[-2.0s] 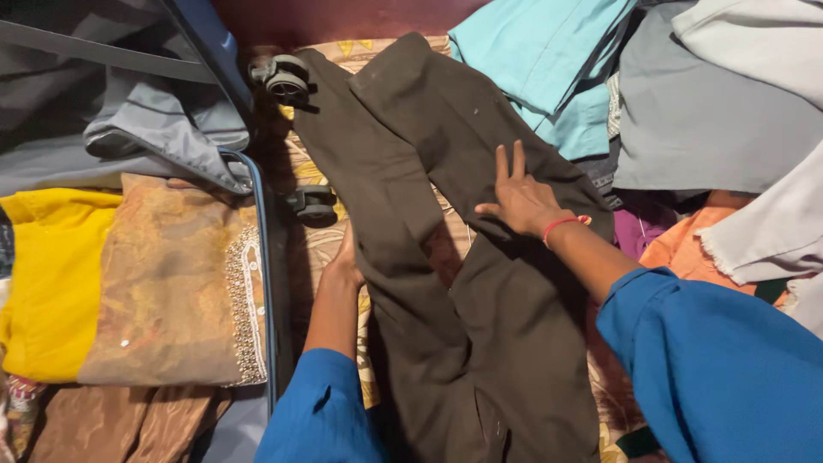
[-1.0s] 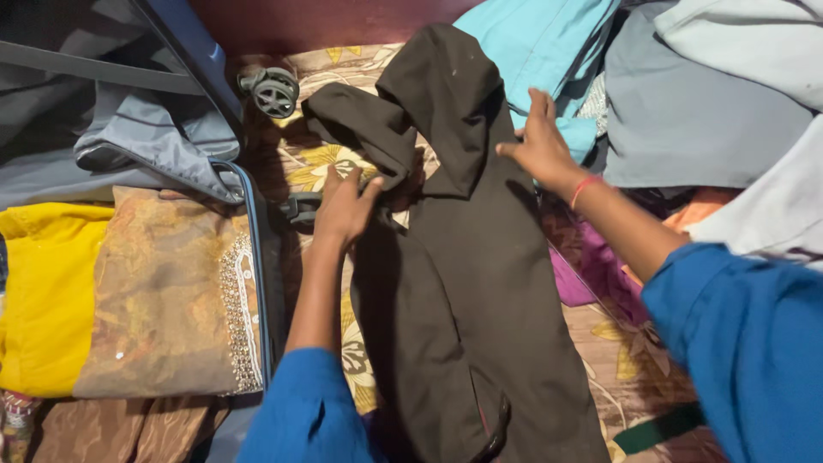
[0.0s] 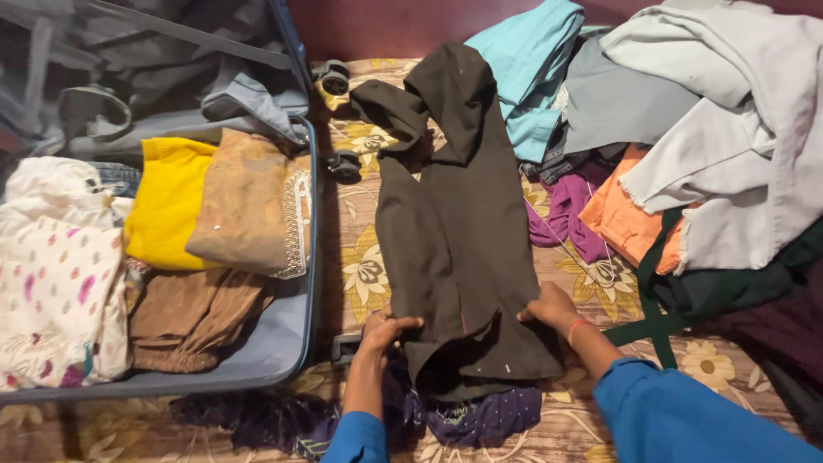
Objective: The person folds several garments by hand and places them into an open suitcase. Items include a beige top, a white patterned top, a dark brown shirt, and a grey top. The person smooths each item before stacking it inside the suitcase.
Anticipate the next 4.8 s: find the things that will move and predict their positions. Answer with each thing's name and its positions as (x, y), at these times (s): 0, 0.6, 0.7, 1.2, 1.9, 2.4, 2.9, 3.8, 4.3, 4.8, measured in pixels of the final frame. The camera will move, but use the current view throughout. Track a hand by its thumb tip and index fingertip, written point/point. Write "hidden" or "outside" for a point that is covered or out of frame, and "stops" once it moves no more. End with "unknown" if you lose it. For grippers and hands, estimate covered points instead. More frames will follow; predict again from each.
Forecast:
dark brown trousers: (453, 231) (454, 228) (444, 227) (440, 230) (454, 250) (449, 219) (474, 231) (468, 199) (482, 179) (471, 235)
left hand: (416, 325)/(410, 318) (443, 316)/(435, 311) (454, 305)/(449, 308) (427, 320)/(436, 325) (408, 303)/(403, 313) (394, 212)/(395, 199) (401, 185)/(401, 182) (417, 117)/(420, 99) (388, 41)/outside (399, 212)/(395, 208)
right hand: (521, 315)/(532, 300) (491, 296)/(478, 263) (462, 315)/(459, 295) (459, 423)/(442, 376) (489, 288)/(491, 263) (466, 201)/(473, 161) (508, 143)/(501, 111) (434, 88)/(451, 118) (455, 46)/(451, 32) (479, 159)/(481, 144)

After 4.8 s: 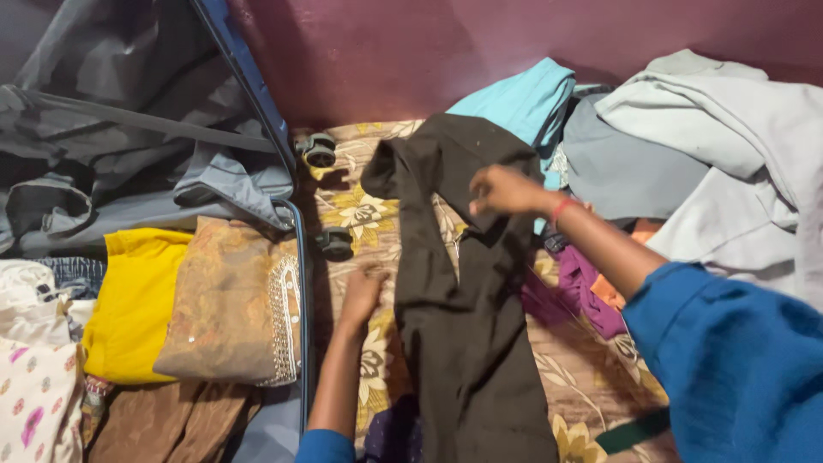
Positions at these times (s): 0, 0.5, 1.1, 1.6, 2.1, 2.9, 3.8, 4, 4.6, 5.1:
dark brown trousers: (469, 296) (467, 324) (493, 364) (588, 431) outside hidden hidden hidden (678, 301) outside
left hand: (387, 274)/(383, 267) (423, 412)/(414, 409) (464, 458)/(442, 383) (461, 422)/(469, 383) (450, 433)/(502, 386) unknown
right hand: (470, 213)/(471, 195) outside/(479, 413) (553, 359)/(514, 304) (628, 393)/(535, 370) outside unknown

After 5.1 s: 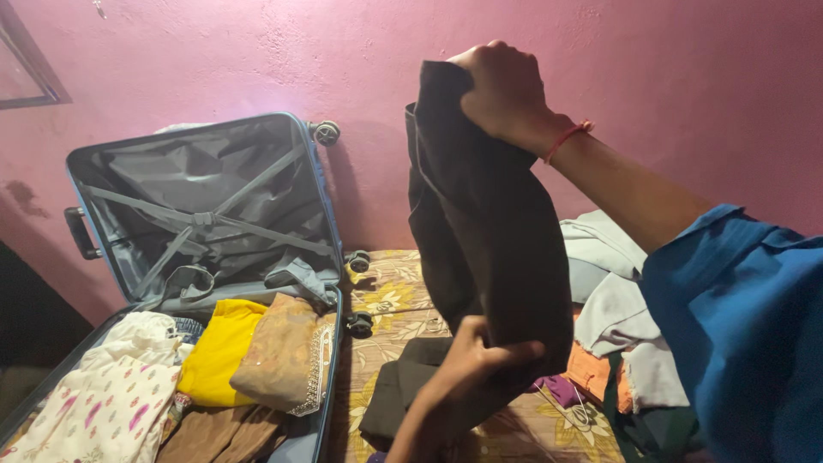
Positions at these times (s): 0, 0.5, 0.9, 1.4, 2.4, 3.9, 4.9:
dark brown trousers: (489, 251) (500, 269) (488, 272) (493, 342) (471, 298) (453, 323) (468, 381)
left hand: (526, 355)/(503, 340) (477, 319)/(476, 305) (460, 318)/(456, 307) (452, 282)/(447, 279) (382, 219)/(421, 237) (402, 285)/(388, 232) (387, 285)/(376, 254)
right hand: (469, 92)/(449, 82) (509, 76)/(497, 73) (494, 75)/(481, 59) (497, 210)/(508, 207) (507, 211)/(504, 199) (486, 244)/(483, 226) (399, 300)/(423, 247)

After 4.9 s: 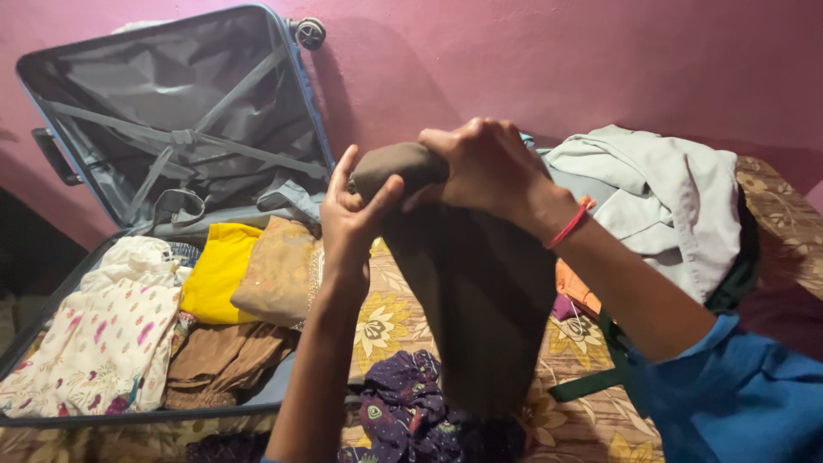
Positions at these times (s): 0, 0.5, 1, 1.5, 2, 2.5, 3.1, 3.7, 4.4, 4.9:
dark brown trousers: (476, 277) (490, 292) (437, 274) (461, 284) (482, 282) (478, 289) (454, 324) (420, 272) (393, 310) (416, 323)
left hand: (396, 184)/(381, 157) (462, 200)/(464, 199) (438, 215)/(438, 194) (424, 269)/(346, 202) (433, 329)/(433, 288) (431, 315)/(440, 310) (400, 278)/(407, 281) (359, 247)/(366, 247) (366, 291)/(348, 246) (385, 266)/(376, 257)
right hand: (407, 202)/(430, 149) (449, 156)/(472, 153) (443, 254)/(429, 173) (422, 223)/(414, 181) (453, 187)/(449, 155) (466, 176)/(473, 151) (502, 180)/(531, 184) (488, 222)/(490, 239) (427, 270)/(424, 249) (452, 256)/(466, 240)

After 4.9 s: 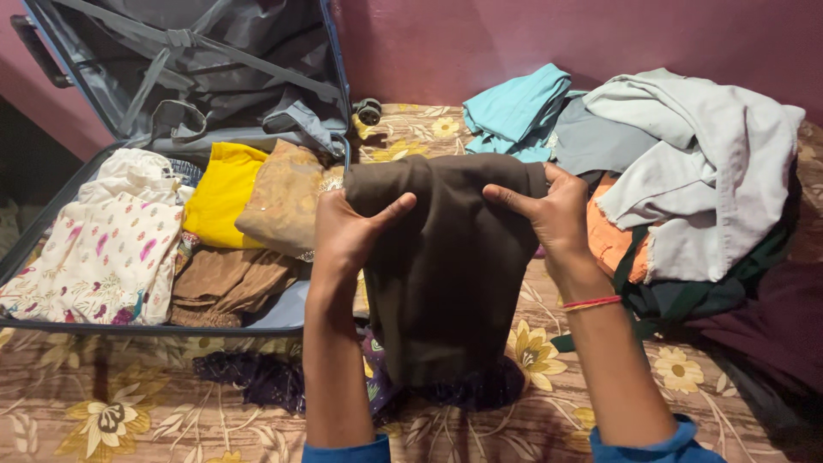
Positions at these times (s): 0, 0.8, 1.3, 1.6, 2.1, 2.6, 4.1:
dark brown trousers: (444, 264) (425, 261) (401, 222) (388, 246) (407, 240) (434, 257) (424, 252)
left hand: (417, 199)/(407, 189) (417, 211)/(401, 185) (358, 218)/(389, 201) (357, 216)/(391, 193) (349, 206)/(389, 175) (355, 224)/(399, 186) (335, 247)/(346, 225)
right hand: (488, 195)/(504, 180) (432, 234)/(433, 192) (395, 247)/(400, 202) (341, 256)/(361, 145) (388, 221)/(400, 138) (440, 188)/(476, 146) (487, 220)/(484, 200)

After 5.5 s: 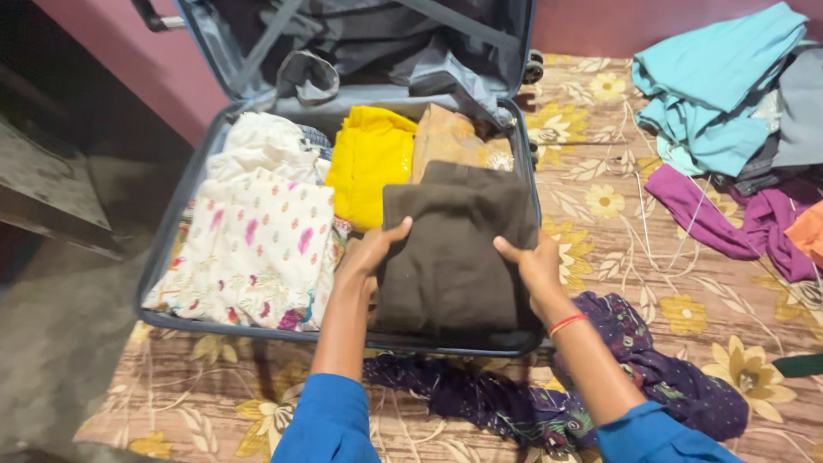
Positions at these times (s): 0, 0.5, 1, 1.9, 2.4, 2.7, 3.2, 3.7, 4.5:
dark brown trousers: (458, 255) (451, 267) (445, 259) (442, 265) (424, 267) stops
left hand: (409, 222)/(404, 225) (407, 233)/(391, 228) (453, 245)/(452, 207) (454, 254)/(438, 210) (516, 209)/(479, 150) (614, 228)/(580, 150) outside outside outside
right hand: (494, 243)/(513, 224) (478, 270)/(515, 241) (445, 260)/(461, 212) (456, 265)/(468, 207) (508, 213)/(542, 128) (595, 223)/(660, 117) outside outside (775, 153)/(809, 96)

